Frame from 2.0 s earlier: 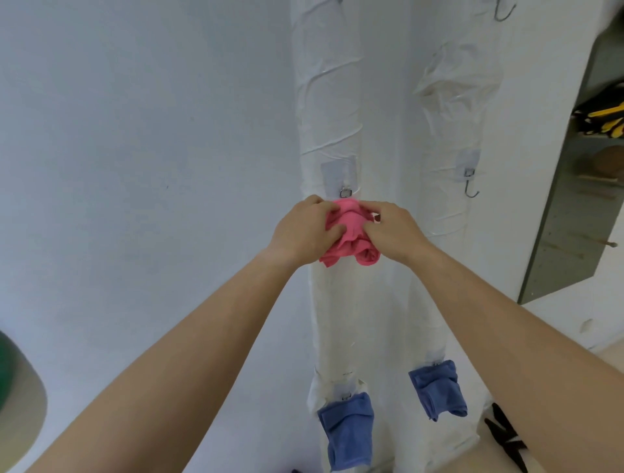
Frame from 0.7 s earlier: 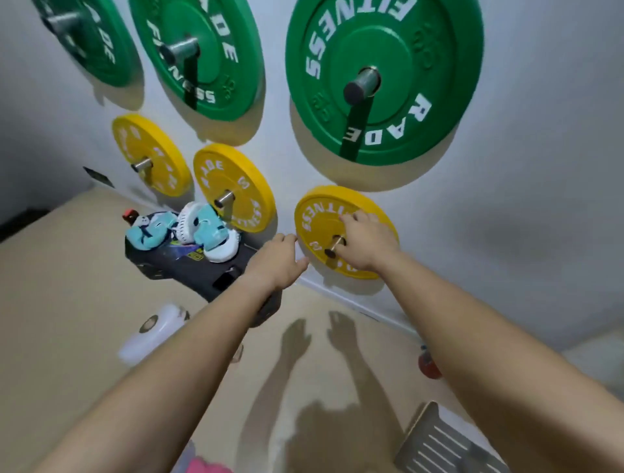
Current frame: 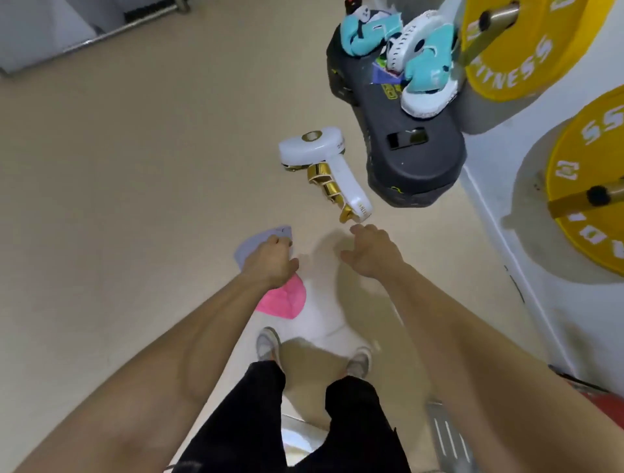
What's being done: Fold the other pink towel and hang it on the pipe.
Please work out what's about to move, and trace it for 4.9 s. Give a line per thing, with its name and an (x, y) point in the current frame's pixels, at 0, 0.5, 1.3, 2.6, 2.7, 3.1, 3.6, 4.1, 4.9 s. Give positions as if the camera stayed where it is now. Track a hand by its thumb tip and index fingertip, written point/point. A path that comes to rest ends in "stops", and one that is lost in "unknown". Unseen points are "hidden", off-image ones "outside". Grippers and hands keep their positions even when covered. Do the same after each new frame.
pink towel: (284, 297) (284, 297) (277, 287) (522, 376) (591, 406) outside outside outside outside
left hand: (294, 259)/(286, 248) (259, 292)/(256, 285) (265, 277)/(269, 277) (595, 300)/(597, 315) outside outside outside outside outside
right hand: (341, 250)/(354, 230) (283, 277)/(289, 271) (273, 275)/(278, 278) outside outside outside outside outside outside

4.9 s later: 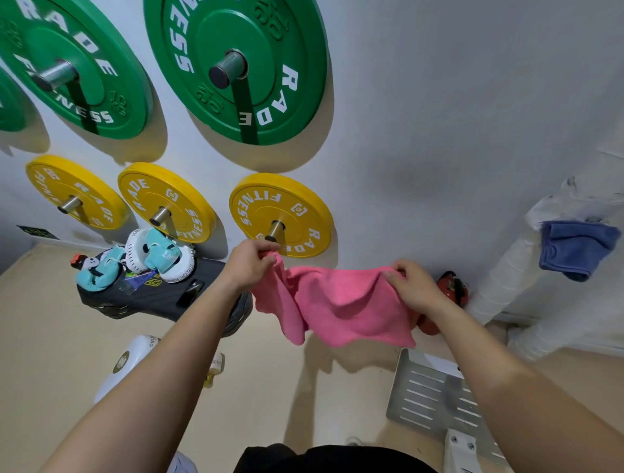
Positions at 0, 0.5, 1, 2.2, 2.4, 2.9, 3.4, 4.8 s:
pink towel: (336, 302) (329, 323) (331, 325) (336, 325) (334, 328) (333, 291) (343, 283) (316, 299)
left hand: (274, 258)/(279, 249) (322, 294)/(321, 291) (318, 291)/(319, 281) (328, 284)/(327, 284) (325, 285)/(327, 285) (312, 288)/(313, 282) (274, 304)/(278, 299) (285, 249)/(286, 260)
right hand: (385, 271)/(391, 282) (335, 295)/(340, 295) (336, 289)/(330, 283) (331, 289)/(327, 285) (328, 287)/(329, 284) (333, 237)/(328, 236) (387, 220)/(381, 220) (341, 251)/(337, 253)

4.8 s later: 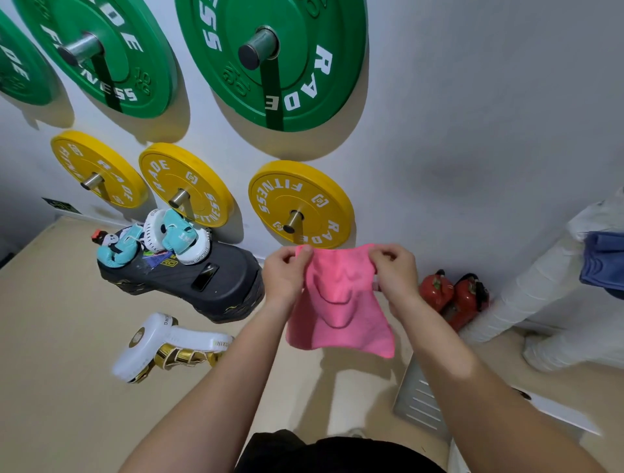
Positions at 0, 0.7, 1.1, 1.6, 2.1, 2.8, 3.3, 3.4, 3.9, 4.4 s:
pink towel: (339, 300) (345, 307) (345, 311) (339, 280) (332, 285) (339, 241) (341, 228) (340, 240) (335, 277) (335, 274)
left hand: (310, 246)/(310, 257) (341, 266)/(343, 259) (342, 266)/(341, 262) (316, 256)/(309, 252) (335, 241)/(328, 224) (332, 269)/(324, 261) (291, 266)/(283, 265) (299, 257)/(290, 256) (320, 246)/(309, 252) (325, 253)/(311, 242)
right hand: (369, 252)/(365, 254) (348, 265)/(344, 263) (345, 267)/(343, 261) (372, 243)/(369, 243) (351, 246)/(349, 225) (337, 179)/(333, 186) (363, 166)/(361, 171) (350, 188)/(349, 187) (317, 246)/(317, 242) (319, 240)/(317, 237)

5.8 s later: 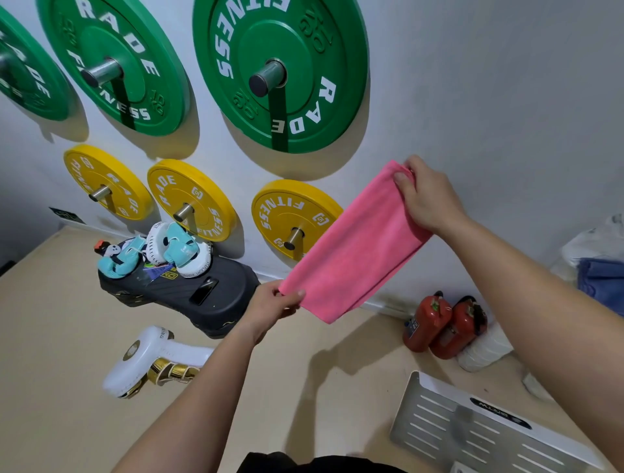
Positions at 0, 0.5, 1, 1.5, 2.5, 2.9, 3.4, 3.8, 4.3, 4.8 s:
pink towel: (356, 246) (330, 267) (340, 295) (332, 290) (375, 261) (407, 218) outside outside hidden outside
left hand: (305, 295)/(301, 296) (256, 262)/(251, 270) (329, 262)/(330, 267) (329, 269)/(330, 264) (348, 246)/(344, 250) (385, 199)/(379, 206) outside outside outside outside
right hand: (398, 173)/(404, 181) (397, 226)/(403, 236) (343, 266)/(347, 271) (347, 287)/(333, 271) (396, 239)/(402, 250) (449, 199)/(452, 222) outside outside unknown

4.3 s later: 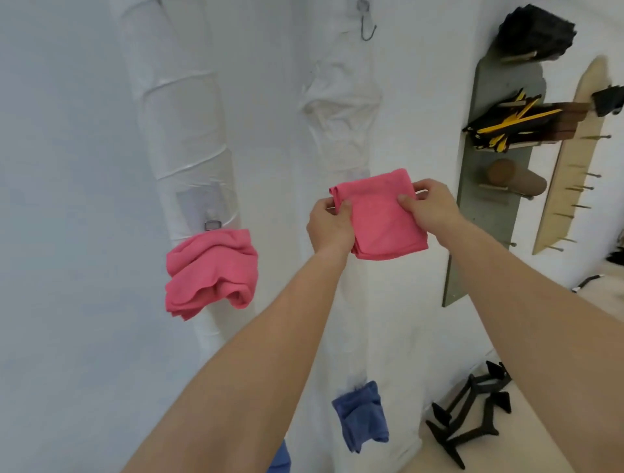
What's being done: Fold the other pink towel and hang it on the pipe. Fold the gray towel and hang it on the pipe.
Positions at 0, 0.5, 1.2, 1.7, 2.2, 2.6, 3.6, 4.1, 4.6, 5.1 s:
pink towel: (381, 216) (363, 219) (371, 221) (369, 226) (369, 228) (366, 223) (274, 293) hidden hidden hidden
left hand: (345, 200)/(341, 201) (336, 215)/(330, 216) (364, 213)/(358, 194) (357, 219)/(350, 218) (358, 220)/(364, 206) (354, 220)/(349, 213) outside unknown
right hand: (398, 195)/(406, 189) (378, 213)/(387, 207) (370, 214)/(368, 191) (372, 221)/(367, 206) (373, 220)/(361, 219) (379, 212)/(381, 201) outside unknown

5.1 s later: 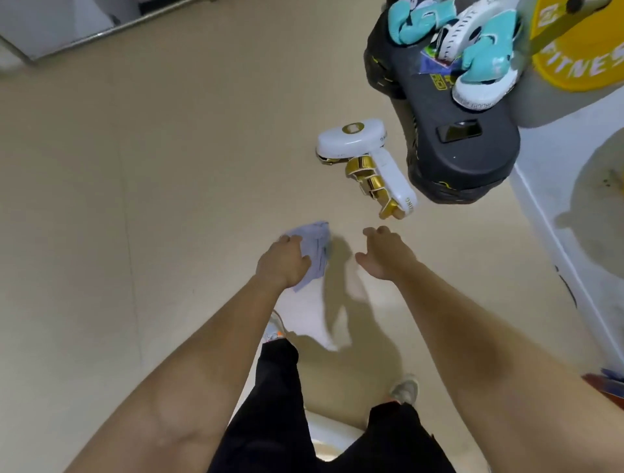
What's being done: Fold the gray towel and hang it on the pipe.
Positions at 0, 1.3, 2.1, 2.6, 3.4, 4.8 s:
gray towel: (311, 249) (302, 251) (343, 215) (593, 298) outside outside
left hand: (305, 256)/(296, 237) (308, 234)/(308, 240) (311, 186)/(305, 194) outside outside outside
right hand: (358, 253)/(368, 236) (321, 228)/(323, 231) (355, 190)/(358, 214) outside outside outside

